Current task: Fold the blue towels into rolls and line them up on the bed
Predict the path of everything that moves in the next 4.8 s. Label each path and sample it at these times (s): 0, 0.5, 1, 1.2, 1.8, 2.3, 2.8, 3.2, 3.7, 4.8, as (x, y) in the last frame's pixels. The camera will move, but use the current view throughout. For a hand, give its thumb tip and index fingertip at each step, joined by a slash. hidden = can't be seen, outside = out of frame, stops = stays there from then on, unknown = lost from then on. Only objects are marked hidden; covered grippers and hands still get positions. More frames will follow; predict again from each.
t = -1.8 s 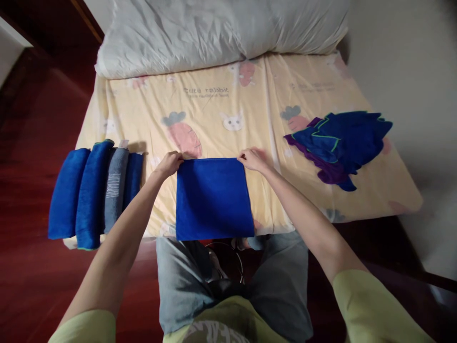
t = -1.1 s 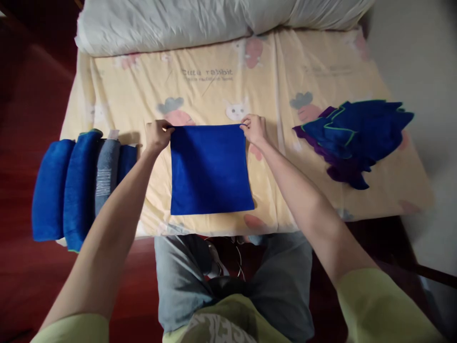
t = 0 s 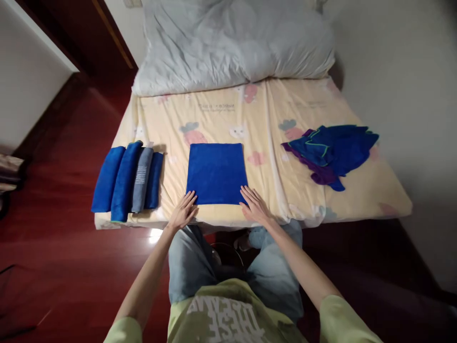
left hand: (196, 209)/(199, 196) (187, 201)/(195, 197) (187, 203)/(195, 199) (187, 205)/(195, 200) (187, 198)/(190, 194) (183, 190)/(185, 189) (185, 190)/(186, 189) (185, 188)/(186, 187) (185, 189)/(186, 189) (191, 201)/(195, 190)
right hand: (242, 203)/(238, 190) (247, 203)/(237, 197) (249, 205)/(239, 200) (250, 205)/(240, 202) (251, 199)/(246, 194) (248, 189)/(246, 190) (248, 189)/(246, 189) (247, 189)/(245, 190) (247, 188)/(244, 190) (243, 202)/(238, 192)

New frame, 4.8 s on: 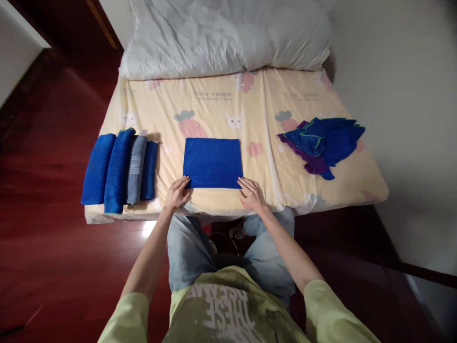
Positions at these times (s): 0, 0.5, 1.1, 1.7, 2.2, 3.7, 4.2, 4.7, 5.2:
small square blue towel: (213, 163) (213, 166) (216, 174) (216, 175) (216, 175) (217, 184) stops
left hand: (189, 191)/(192, 179) (186, 191)/(193, 185) (183, 196)/(187, 190) (185, 189)/(184, 187) (185, 190)/(183, 188) (186, 202)/(190, 196) (185, 195)/(183, 193) stops
right hand: (241, 190)/(236, 181) (246, 190)/(235, 184) (252, 198)/(246, 191) (247, 186)/(247, 189) (246, 186)/(247, 188) (249, 201)/(241, 193) (248, 189)/(246, 192) stops

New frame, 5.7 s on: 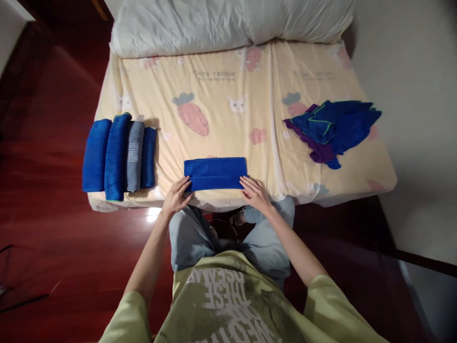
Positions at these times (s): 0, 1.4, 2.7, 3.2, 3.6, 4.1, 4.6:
small square blue towel: (216, 174) (214, 172) (207, 171) (113, 164) (106, 164) (106, 163) (104, 160)
left hand: (192, 192)/(194, 181) (182, 173)/(182, 175) (173, 191)/(181, 186) (91, 206)/(86, 195) (91, 198)/(84, 186) (99, 201)/(92, 188) (199, 220)/(209, 209)
right hand: (243, 189)/(236, 181) (241, 165)/(243, 171) (234, 157)/(223, 157) (113, 121)/(114, 126) (97, 122)/(98, 127) (111, 127)/(92, 127) (251, 194)/(248, 186)

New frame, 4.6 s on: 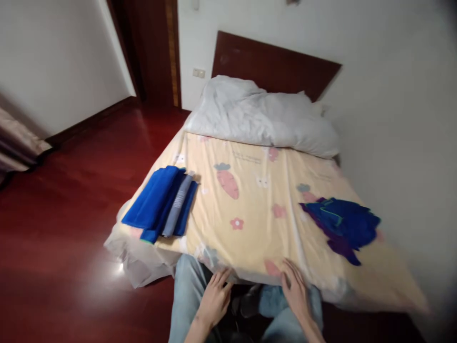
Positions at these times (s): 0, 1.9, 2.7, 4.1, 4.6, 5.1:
large blue towel with green trim: (346, 222) (243, 258) (240, 271) (187, 336) (226, 276) (282, 181)
left hand: (223, 291)/(235, 279) (220, 283)/(225, 288) (218, 312)/(218, 308) unknown
right hand: (281, 274)/(278, 262) (222, 334)/(209, 319) outside outside (347, 290)/(339, 285) outside

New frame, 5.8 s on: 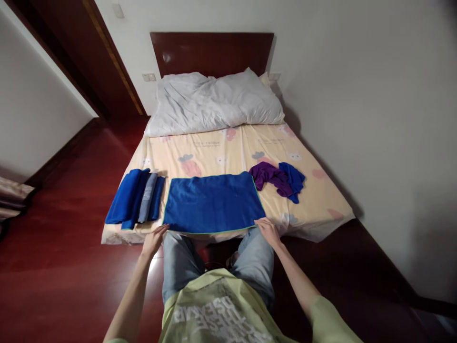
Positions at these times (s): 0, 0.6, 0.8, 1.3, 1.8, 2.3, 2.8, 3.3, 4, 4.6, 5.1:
left hand: (160, 235)/(170, 226) (212, 207)/(214, 198) (218, 204)/(218, 196) (218, 205)/(219, 196) (209, 199)/(213, 195) (177, 179)/(178, 179) (180, 180)/(179, 181) (173, 176)/(174, 177) (183, 172)/(183, 169) (193, 178)/(187, 170) (199, 185)/(196, 178)
right hand: (260, 223)/(253, 224) (261, 196)/(265, 191) unknown

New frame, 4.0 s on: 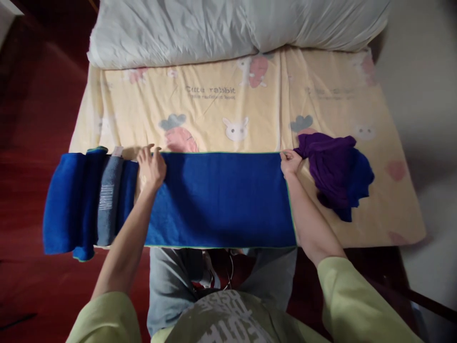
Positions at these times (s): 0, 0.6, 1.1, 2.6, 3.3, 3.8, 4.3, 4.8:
left hand: (164, 158)/(163, 150) (182, 166)/(172, 151) (192, 182)/(188, 168) (154, 260)/(146, 243) (167, 281)/(168, 265) (168, 282)/(168, 266) (168, 281)/(169, 265) (168, 283)/(169, 269)

